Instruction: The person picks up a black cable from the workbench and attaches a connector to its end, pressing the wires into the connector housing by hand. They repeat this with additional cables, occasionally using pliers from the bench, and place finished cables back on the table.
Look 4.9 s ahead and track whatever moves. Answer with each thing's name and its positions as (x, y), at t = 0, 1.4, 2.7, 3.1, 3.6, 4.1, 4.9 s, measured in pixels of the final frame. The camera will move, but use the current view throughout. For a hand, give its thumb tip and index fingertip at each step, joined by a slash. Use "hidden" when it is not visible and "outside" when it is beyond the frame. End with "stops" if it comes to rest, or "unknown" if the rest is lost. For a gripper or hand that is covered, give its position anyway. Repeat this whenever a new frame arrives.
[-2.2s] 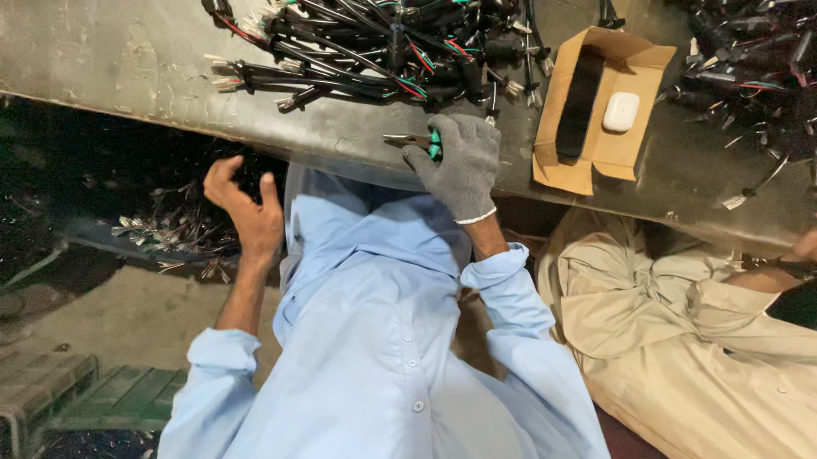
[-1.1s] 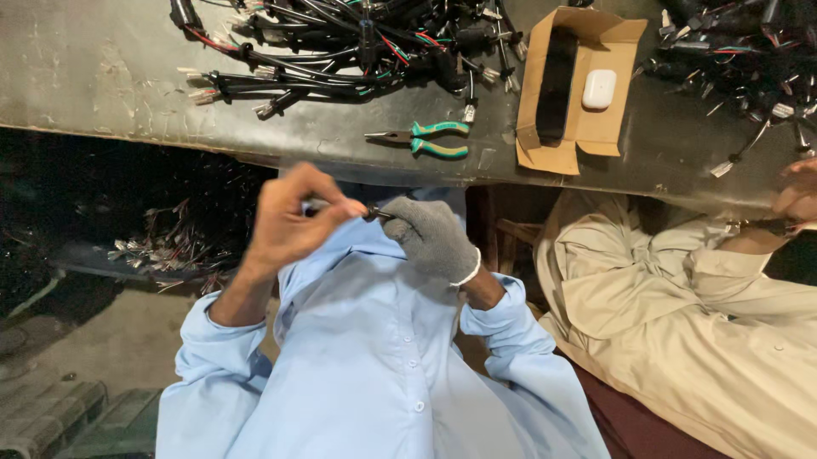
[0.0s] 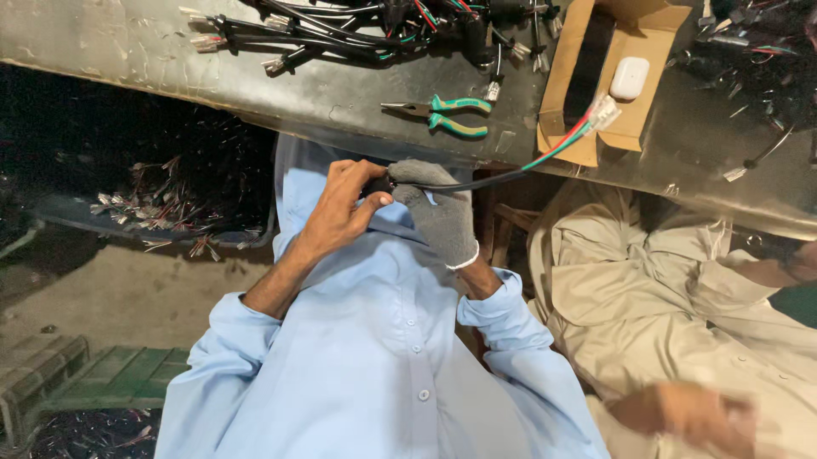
green-handled pliers: (438, 115) (430, 123) (409, 196) (400, 200) (394, 194) (405, 197) (428, 114)
black cable with connector: (483, 182) (428, 122) (449, 154) (424, 134) (427, 132) (437, 141) hidden
left hand: (392, 200)/(385, 176) (376, 177)/(373, 152) (385, 197)/(385, 182) (382, 188)/(366, 164) (380, 186)/(367, 156) (379, 181)/(385, 179) (281, 123)/(252, 97)
right hand: (399, 191)/(402, 172) (444, 123)/(450, 117) (393, 197)/(395, 186) (387, 210)/(398, 201) (383, 206)/(395, 191) (387, 202)/(394, 182) (411, 122)/(437, 93)

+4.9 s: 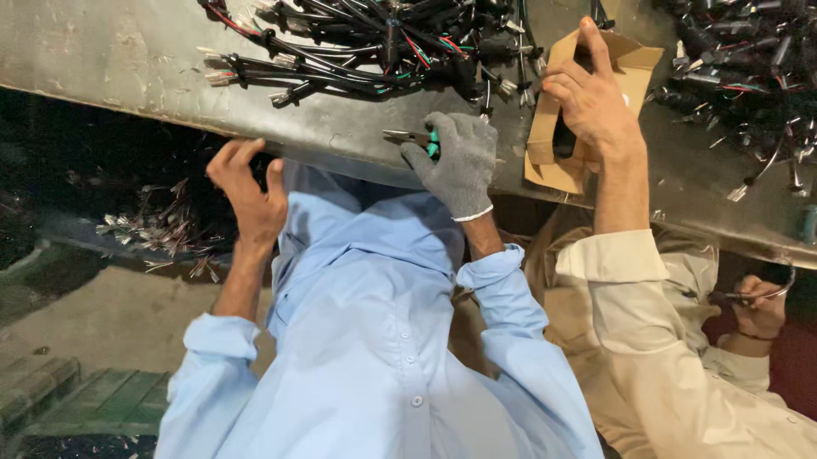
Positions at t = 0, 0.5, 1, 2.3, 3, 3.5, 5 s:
green-handled pliers: (424, 142) (420, 138) (429, 138) (436, 142) (436, 142) (436, 142) (411, 215)
black cable with connector: hidden hidden (397, 3) (425, 162) (473, 185) (471, 193) (432, 160)
right hand: (408, 149)/(432, 123) (591, 77)/(590, 42) (566, 108)/(578, 98) (406, 198)/(398, 202) (419, 199)/(416, 195) (400, 213)/(400, 198) (400, 226)/(410, 209)

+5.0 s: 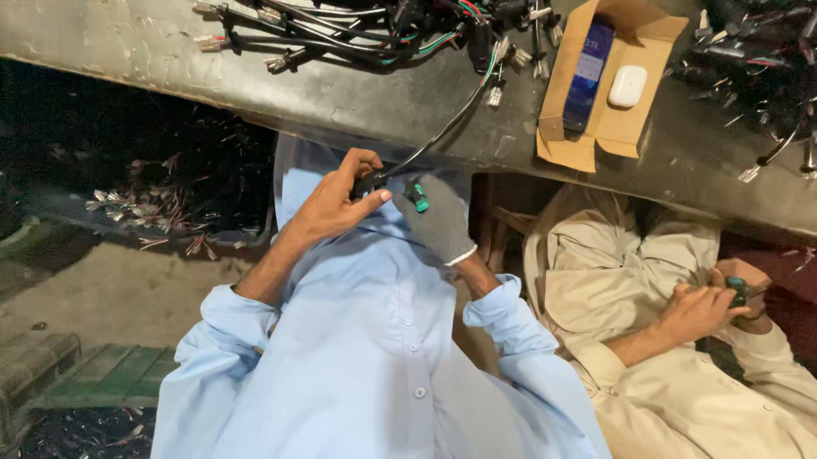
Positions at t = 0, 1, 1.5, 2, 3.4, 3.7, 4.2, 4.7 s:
green-handled pliers: (414, 194) (400, 201) (398, 199) (396, 194) (412, 200) (402, 194) (435, 111) (436, 109)
black cable with connector: (437, 136) (433, 145) (436, 142) (433, 138) (436, 143) (420, 140) hidden hidden
left hand: (384, 193)/(374, 165) (382, 192)/(368, 167) (380, 188)/(374, 162) (378, 180)/(370, 151) (395, 197)/(379, 171) (374, 187)/(357, 166) (287, 113)/(261, 83) unknown
right hand: (402, 204)/(412, 187) (389, 214)/(400, 205) (385, 210)/(400, 202) (385, 205)/(393, 191) (402, 211)/(412, 193) (390, 199)/(401, 181) (414, 115)/(439, 90) (418, 109)/(448, 76)

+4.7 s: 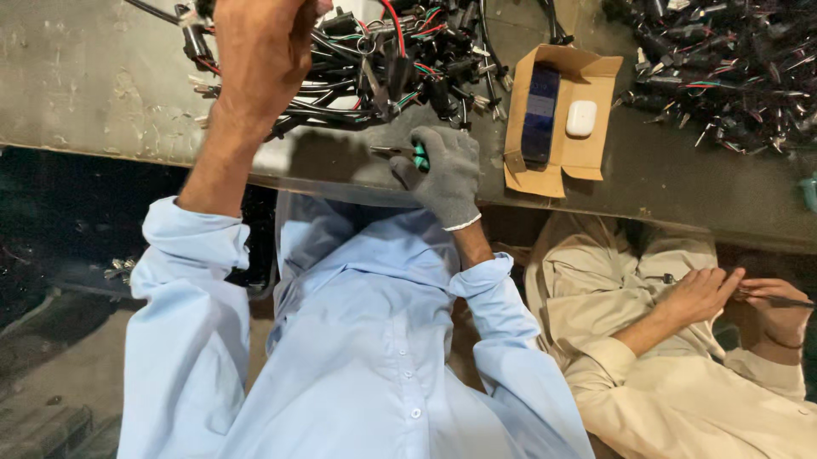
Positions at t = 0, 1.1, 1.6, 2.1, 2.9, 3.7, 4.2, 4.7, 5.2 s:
green-handled pliers: (411, 154) (421, 158) (421, 158) (421, 158) (421, 158) (416, 164) (412, 207) (397, 227) (382, 241)
black cable with connector: hidden (352, 224) (429, 206) (425, 205) (425, 198) (392, 169) (408, 180) (413, 183) (404, 190)
right hand: (396, 156)/(419, 125) (372, 240)/(369, 231) (380, 234)/(378, 225) (379, 236)/(379, 224) (382, 228)/(388, 213) (396, 185)/(411, 169) (387, 198)/(397, 187) (369, 208)/(367, 213) (366, 243)/(369, 229)

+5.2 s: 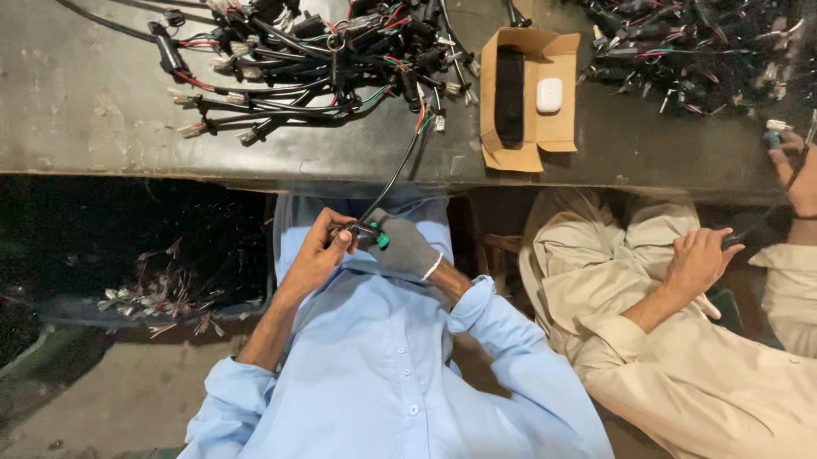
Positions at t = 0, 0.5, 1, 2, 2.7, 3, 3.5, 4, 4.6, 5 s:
green-handled pliers: (374, 235) (380, 234) (378, 233) (383, 229) (388, 151) (390, 151) (399, 151) stops
black cable with connector: (391, 182) (390, 172) (388, 165) (392, 168) hidden hidden hidden hidden hidden hidden
black cable with connector: hidden hidden hidden hidden hidden (306, 105) (365, 184) (351, 214) (389, 170) (405, 199)
left hand: (354, 226)/(356, 220) (365, 222)/(350, 200) (361, 223)/(348, 200) (371, 223)/(353, 203) (249, 198)/(202, 183) (322, 89)/(314, 79) (358, 186)/(354, 172) (303, 199)/(283, 198) (357, 235)/(349, 203) (353, 218)/(356, 215)
right hand: (359, 239)/(361, 225) (369, 244)/(378, 236) (365, 245)/(377, 238) (370, 240)/(378, 229) (374, 163)/(390, 132) (375, 158)/(393, 122) (367, 200)/(373, 174) (369, 230)/(366, 214) (372, 212)/(368, 214) (365, 230)/(362, 222)

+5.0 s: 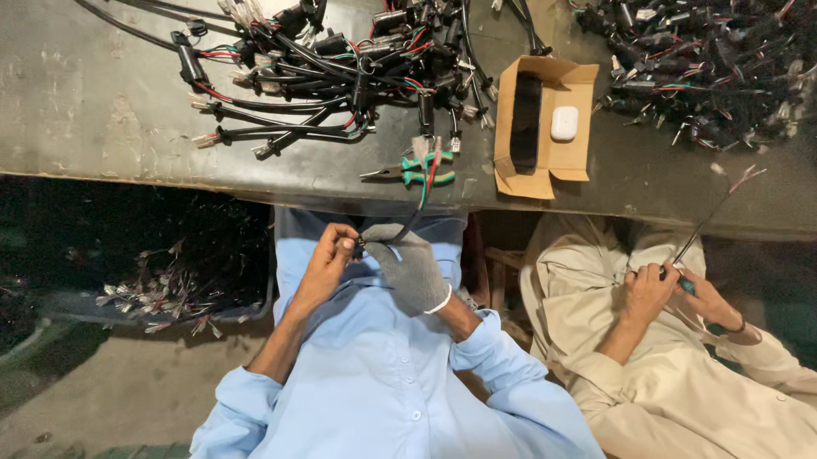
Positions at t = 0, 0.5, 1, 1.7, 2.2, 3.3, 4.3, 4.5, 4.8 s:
green-handled pliers: (411, 171) (411, 171) (411, 171) (407, 167) (420, 215) (391, 245) (387, 253) (383, 250) (375, 244)
black cable with connector: (414, 217) (402, 194) (420, 202) (379, 175) (397, 199) (411, 201) (390, 190) (390, 188) (394, 183)
left hand: (360, 234)/(363, 229) (370, 237)/(378, 229) (382, 242)/(383, 226) (343, 212)/(341, 197) (364, 251)/(358, 220) (365, 248)/(367, 236) (365, 245)/(352, 225) stops
right hand: (372, 247)/(369, 239) (369, 247)/(375, 236) (375, 238)/(377, 230) (383, 221)/(403, 165) (396, 213)/(403, 204) (382, 250)/(378, 234) (375, 263)/(386, 252) (373, 262)/(384, 249) (363, 255)/(374, 245)

